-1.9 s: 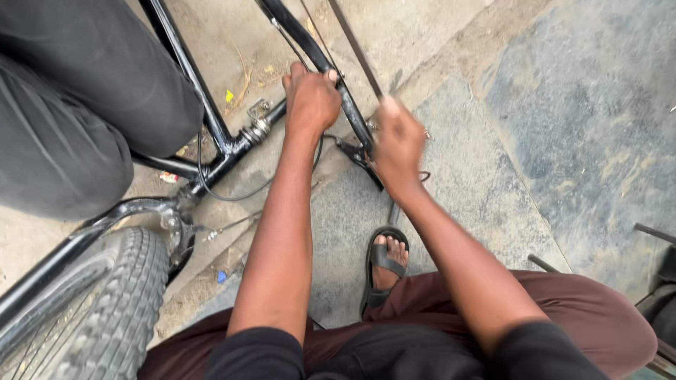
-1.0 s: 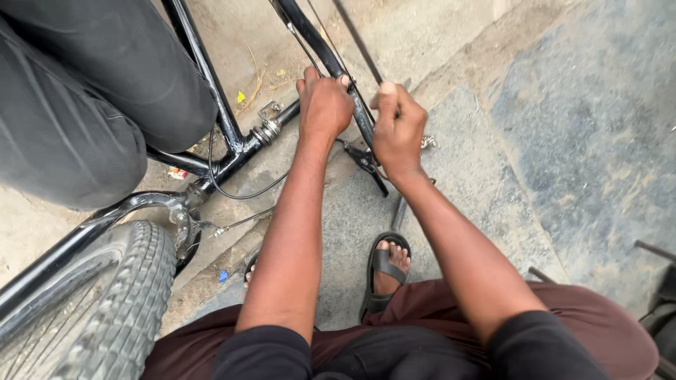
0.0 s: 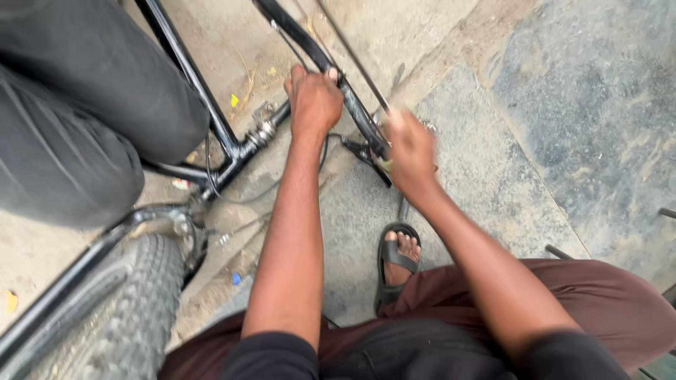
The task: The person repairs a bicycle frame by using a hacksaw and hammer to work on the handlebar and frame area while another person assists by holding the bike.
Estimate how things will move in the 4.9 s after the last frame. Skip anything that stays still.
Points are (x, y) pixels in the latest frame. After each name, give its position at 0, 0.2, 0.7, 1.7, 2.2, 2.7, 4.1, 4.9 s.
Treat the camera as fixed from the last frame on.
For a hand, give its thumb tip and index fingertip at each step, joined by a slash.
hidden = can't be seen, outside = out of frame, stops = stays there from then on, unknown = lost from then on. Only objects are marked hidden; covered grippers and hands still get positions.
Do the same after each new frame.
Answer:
hacksaw with orange blade: (346, 47) (368, 89) (366, 70) (495, 74) (529, 75) (502, 53) stops
metal hammer: (405, 206) (405, 206) (405, 206) (405, 206) (405, 206) (448, 137) (429, 72) (553, 28)
black bicycle: (232, 166) (224, 165) (231, 160) (225, 156) (233, 157) (247, 150) (218, 160) (221, 163)
left hand: (332, 75)/(329, 87) (330, 73)/(331, 85) (333, 76)/(333, 85) (333, 68)/(329, 81) (326, 66)/(320, 88) (326, 68)/(320, 99) (319, 71)/(313, 84) (317, 73)/(311, 76)
right hand: (396, 122)/(387, 134) (445, 173)/(430, 193) (421, 144)/(414, 164) (522, 21)/(506, 35) (469, 143)/(475, 144) (404, 171)/(418, 154) (388, 93)/(390, 98) (444, 80)/(436, 80)

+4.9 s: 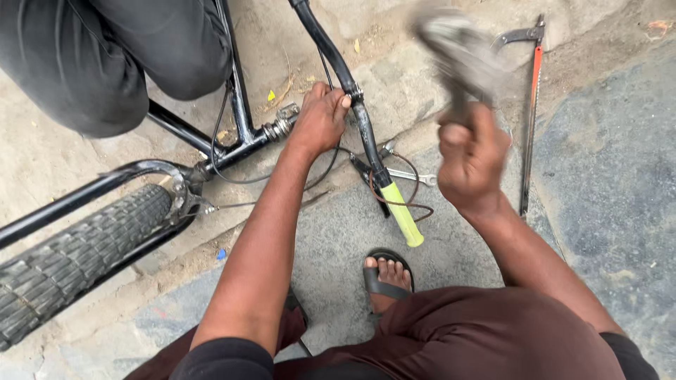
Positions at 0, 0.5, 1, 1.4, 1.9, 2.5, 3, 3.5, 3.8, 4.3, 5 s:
metal hammer: (462, 79) (454, 68) (469, 59) (418, 94) (410, 100) (442, 59) (425, 99) (409, 90) (472, 127) (533, 175) (424, 64)
left hand: (348, 98)/(346, 99) (352, 95)/(349, 101) (353, 95)/(346, 103) (353, 95)/(347, 103) (351, 95)/(348, 104) (358, 92)/(353, 99) (353, 97)/(350, 101) (351, 90)/(347, 114) (355, 97)/(354, 107) (358, 95)/(356, 112) (362, 95)/(363, 98)
right hand: (445, 129)/(446, 129) (455, 124)/(450, 124) (463, 122)/(459, 125) (427, 123)/(438, 132) (422, 125)/(433, 126) (456, 108)/(458, 112) (430, 134)/(444, 143) (426, 114)/(437, 128) (436, 140)/(446, 143) (437, 139)/(454, 134) (445, 109)/(461, 121)

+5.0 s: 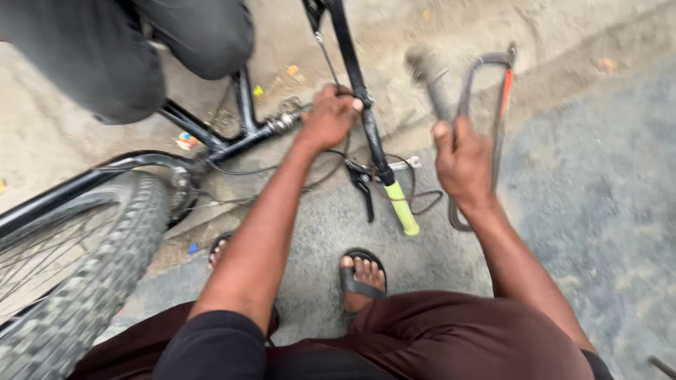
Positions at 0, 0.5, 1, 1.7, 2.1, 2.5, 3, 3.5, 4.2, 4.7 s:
hacksaw with orange blade: (486, 125) (486, 125) (486, 125) (486, 125) (486, 125) (490, 161) (619, 172) (338, 171) (319, 115) (315, 142)
metal hammer: (436, 95) (436, 107) (420, 132) (435, 168) (435, 180) stops
black bicycle: (241, 142) (240, 145) (243, 145) (254, 145) (256, 147) (256, 153) (256, 157) (260, 155) stops
left hand: (361, 114)/(359, 117) (361, 114)/(358, 124) (357, 113)/(351, 123) (358, 119)/(353, 120) (360, 124)/(353, 123) (364, 128)/(356, 121) (373, 131)/(365, 111) (379, 128)/(358, 101) (377, 119)/(369, 118) (376, 118)/(369, 126)
right hand: (442, 135)/(451, 147) (445, 142)/(454, 151) (418, 156)/(422, 175) (421, 183)/(422, 208) (444, 208)/(468, 207) (440, 240)/(453, 240) (591, 233)/(579, 232) (476, 243)/(440, 247) (426, 206)/(404, 215) (433, 236)/(410, 249)

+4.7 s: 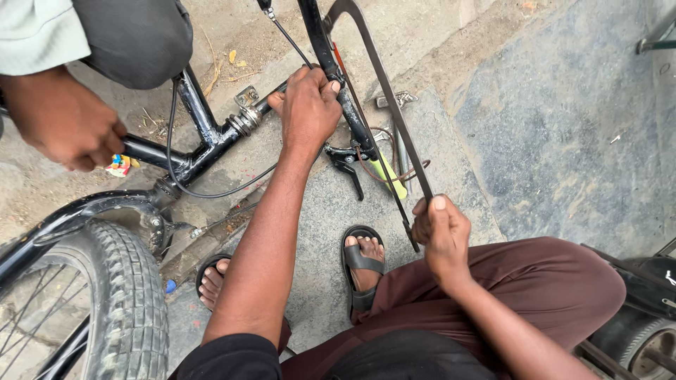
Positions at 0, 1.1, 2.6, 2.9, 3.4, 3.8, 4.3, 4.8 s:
hacksaw with orange blade: (380, 121) (367, 75) (383, 96) (486, 48) (416, 72) (406, 68) (417, 70) (392, 84)
left hand: (333, 85)/(328, 96) (327, 85)/(327, 87) (331, 90)/(328, 93) (326, 90)/(320, 93) (330, 91)/(318, 96) (326, 92)/(320, 95) (322, 92)/(316, 98) (319, 94)/(315, 87)
right hand: (434, 187)/(413, 205) (413, 156)/(401, 178) (432, 181)/(415, 198) (532, 83)/(492, 118) (416, 143)/(396, 157) (403, 141)/(385, 156) (413, 141)/(393, 156) (398, 150)/(382, 166)

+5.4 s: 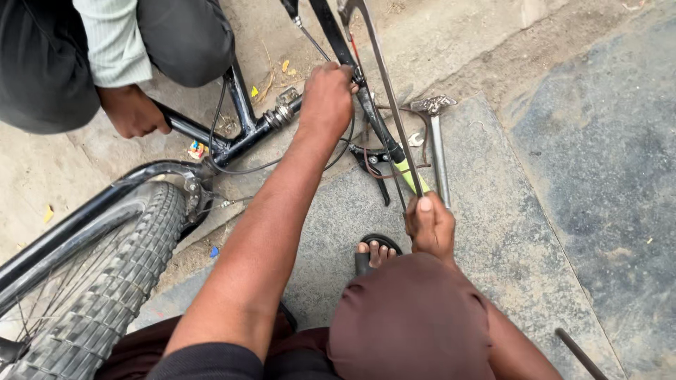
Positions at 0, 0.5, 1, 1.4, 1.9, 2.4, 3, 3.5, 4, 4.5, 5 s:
hacksaw with orange blade: (382, 106) (377, 98) (373, 60) (379, 51) (373, 45) (379, 77) (367, 66) (373, 57) (378, 71) (371, 47) (441, 72)
brown cable lock: (396, 142) (396, 142) (396, 142) (396, 142) (396, 142) (396, 142) (396, 142) (396, 142) (396, 142) (396, 142) (388, 57)
left hand: (347, 84)/(348, 81) (345, 80)/(349, 77) (343, 78)/(348, 78) (337, 74)/(344, 74) (338, 76)/(344, 73) (338, 77)/(341, 79) (341, 77)/(344, 77) (340, 79)/(343, 76) (344, 76)/(343, 73) (337, 73)/(340, 68) (379, 84)/(366, 56)
right hand: (420, 185)/(408, 204) (423, 188)/(412, 206) (406, 144)/(396, 163) (411, 146)/(400, 166) (410, 134)/(399, 153) (414, 160)/(406, 178) (405, 153)/(396, 163) (404, 149)/(397, 157) (413, 152)/(404, 168) (411, 130)/(397, 149) (468, 154)/(440, 166)

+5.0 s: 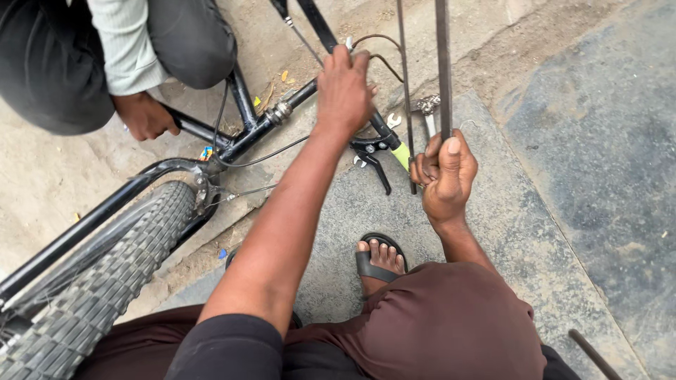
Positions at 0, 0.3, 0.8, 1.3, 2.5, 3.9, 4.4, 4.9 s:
hacksaw with orange blade: (426, 63) (423, 63) (380, 63) (366, 55) (366, 42) (372, 88) (372, 53) (375, 48)
brown cable lock: (375, 53) (385, 106) (416, 95) stops
left hand: (377, 84)/(364, 58) (408, 154)/(397, 147) (348, 80)/(339, 77) (352, 74)/(342, 74) (356, 77)/(350, 79) (350, 73)/(347, 73) (353, 73)/(353, 72) (356, 78)/(354, 76)
right hand: (457, 143)/(433, 157) (456, 138)/(433, 153) (416, 135)/(397, 150) (403, 124)/(389, 142) (406, 117)/(396, 133) (405, 171)/(398, 180) (401, 122)/(392, 135) (394, 105)/(384, 121)

